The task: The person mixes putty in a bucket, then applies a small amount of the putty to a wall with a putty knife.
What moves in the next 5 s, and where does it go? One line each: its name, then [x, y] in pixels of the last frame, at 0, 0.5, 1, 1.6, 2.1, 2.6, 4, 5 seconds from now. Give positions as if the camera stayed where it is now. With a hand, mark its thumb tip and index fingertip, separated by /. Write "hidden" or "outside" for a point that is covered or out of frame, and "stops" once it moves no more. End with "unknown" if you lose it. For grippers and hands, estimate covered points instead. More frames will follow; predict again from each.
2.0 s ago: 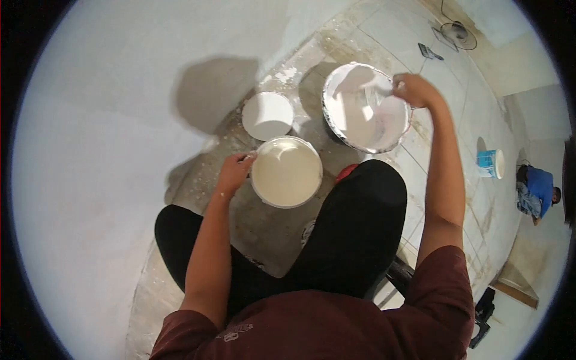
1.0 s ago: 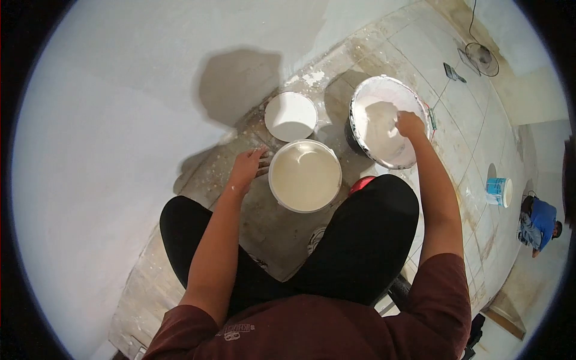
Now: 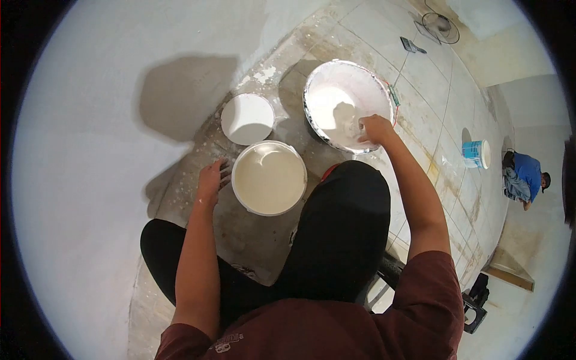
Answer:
small white paint tub: [248, 119] [248, 119] [248, 119] [248, 118] [248, 118] [248, 91] [365, 66] [357, 65]
left hand: [221, 158]/[226, 162] [222, 160]/[227, 163] [219, 160]/[224, 162] [219, 131]/[226, 137] [215, 121]/[224, 121] [209, 90]/[222, 97] [336, 59]/[338, 62] [311, 57]/[317, 56]
right hand: [364, 137]/[366, 128] [367, 131]/[366, 123] [362, 133]/[368, 121] [262, 101]/[260, 102] [260, 103]/[262, 103] [267, 71]/[267, 75] [396, 77]/[401, 67] [394, 86]/[401, 70]

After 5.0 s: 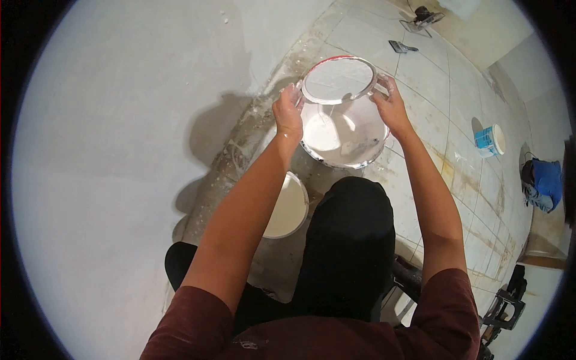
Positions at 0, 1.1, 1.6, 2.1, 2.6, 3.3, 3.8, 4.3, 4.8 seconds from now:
small white paint tub: [338, 81] [248, 159] stops
blue-labelled paint bucket: [284, 205] [284, 205] [282, 204] [276, 213] [262, 217] [257, 205] stops
left hand: [285, 86]/[294, 83] [211, 176]/[215, 181] [243, 227]/[258, 229] [238, 223]/[250, 228] [218, 206]/[224, 217] [214, 187]/[221, 201] [210, 176]/[219, 194] [215, 177]/[223, 193] [215, 177]/[223, 193]
right hand: [373, 94]/[377, 75] [248, 148]/[264, 146] [279, 166]/[284, 172] [279, 171]/[285, 177] [280, 180]/[282, 186] [271, 165]/[280, 172] [263, 159]/[277, 174] [262, 155]/[273, 172] [262, 152]/[272, 169]

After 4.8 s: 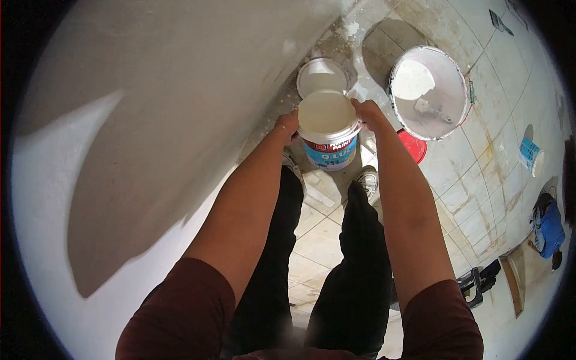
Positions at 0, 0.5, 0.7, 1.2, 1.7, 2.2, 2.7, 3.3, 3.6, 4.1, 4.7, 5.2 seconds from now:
blue-labelled paint bucket: [328, 129] [328, 129] [325, 127] [331, 155] [336, 193] [344, 261] [394, 322] [452, 358] outside hidden hidden [544, 284]
left hand: [295, 106]/[300, 120] [299, 114]/[296, 120] [295, 117]/[295, 124] [300, 149]/[299, 154] [302, 193]/[298, 199] [287, 272]/[287, 262] [343, 354]/[345, 334] outside unknown
right hand: [351, 98]/[356, 113] [353, 104]/[360, 118] [354, 110]/[361, 121] [373, 144]/[367, 146] [384, 193]/[376, 186] [424, 279]/[403, 266] [463, 332]/[449, 313] unknown

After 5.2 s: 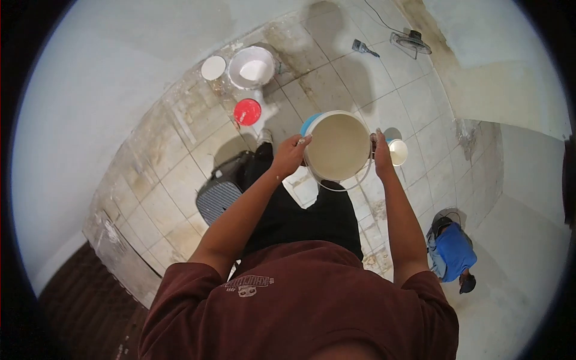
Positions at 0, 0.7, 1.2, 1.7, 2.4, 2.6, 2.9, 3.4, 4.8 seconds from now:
blue-labelled paint bucket: [336, 145] [368, 214] [383, 232] [404, 232] [408, 220] stops
left hand: [309, 137]/[308, 145] [353, 220]/[352, 219] [374, 241]/[371, 239] [401, 242]/[395, 241] [409, 228]/[403, 227] [408, 229]/[402, 228] [378, 244]/[375, 244] [304, 309]/[305, 305] [211, 236]/[221, 236]
right hand: [377, 131]/[368, 140] [395, 197]/[388, 192] [402, 218]/[396, 216] [419, 221]/[414, 220] [418, 209]/[416, 210] [419, 209]/[418, 210] [420, 216]/[421, 212] [429, 240]/[429, 241] [342, 94]/[343, 93]

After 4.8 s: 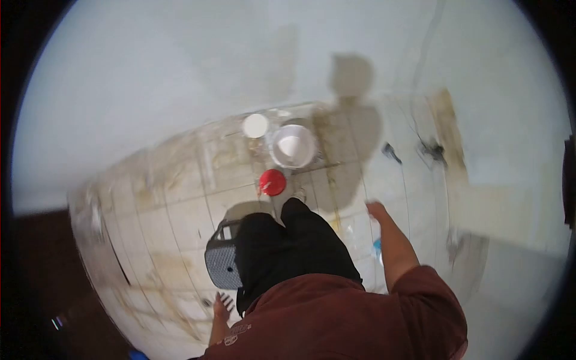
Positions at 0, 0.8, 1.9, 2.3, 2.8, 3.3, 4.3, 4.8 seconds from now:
paint-covered brush: hidden hidden hidden [291, 158] [291, 155] [287, 139] [300, 143] [290, 141]
black plastic stool: [223, 256] [236, 241] [234, 201] stops
left hand: [217, 293]/[224, 293] [147, 247]/[153, 256] [148, 162]/[151, 162] [240, 149]/[239, 149] [257, 149]/[256, 149] [259, 150]/[258, 151] stops
right hand: [366, 209]/[366, 208] [223, 227]/[228, 230] [258, 164]/[262, 165] [295, 157]/[300, 157] [293, 156]/[296, 155] [289, 142]/[292, 140] [299, 146]/[303, 143] [289, 143]/[292, 142]

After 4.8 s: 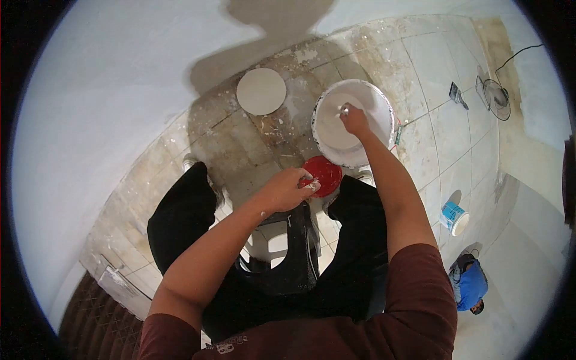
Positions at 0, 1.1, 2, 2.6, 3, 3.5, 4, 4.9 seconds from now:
paint-covered brush: [342, 111] [363, 122] [353, 129] [361, 122] [343, 106] [343, 122] [362, 120] [351, 128]
right hand: [342, 116]/[345, 110] [361, 122]/[365, 116] [352, 130]/[354, 124] [359, 122]/[365, 115] [343, 110]/[347, 104] [342, 127]/[346, 121] [359, 119]/[365, 114] [350, 127]/[354, 122]

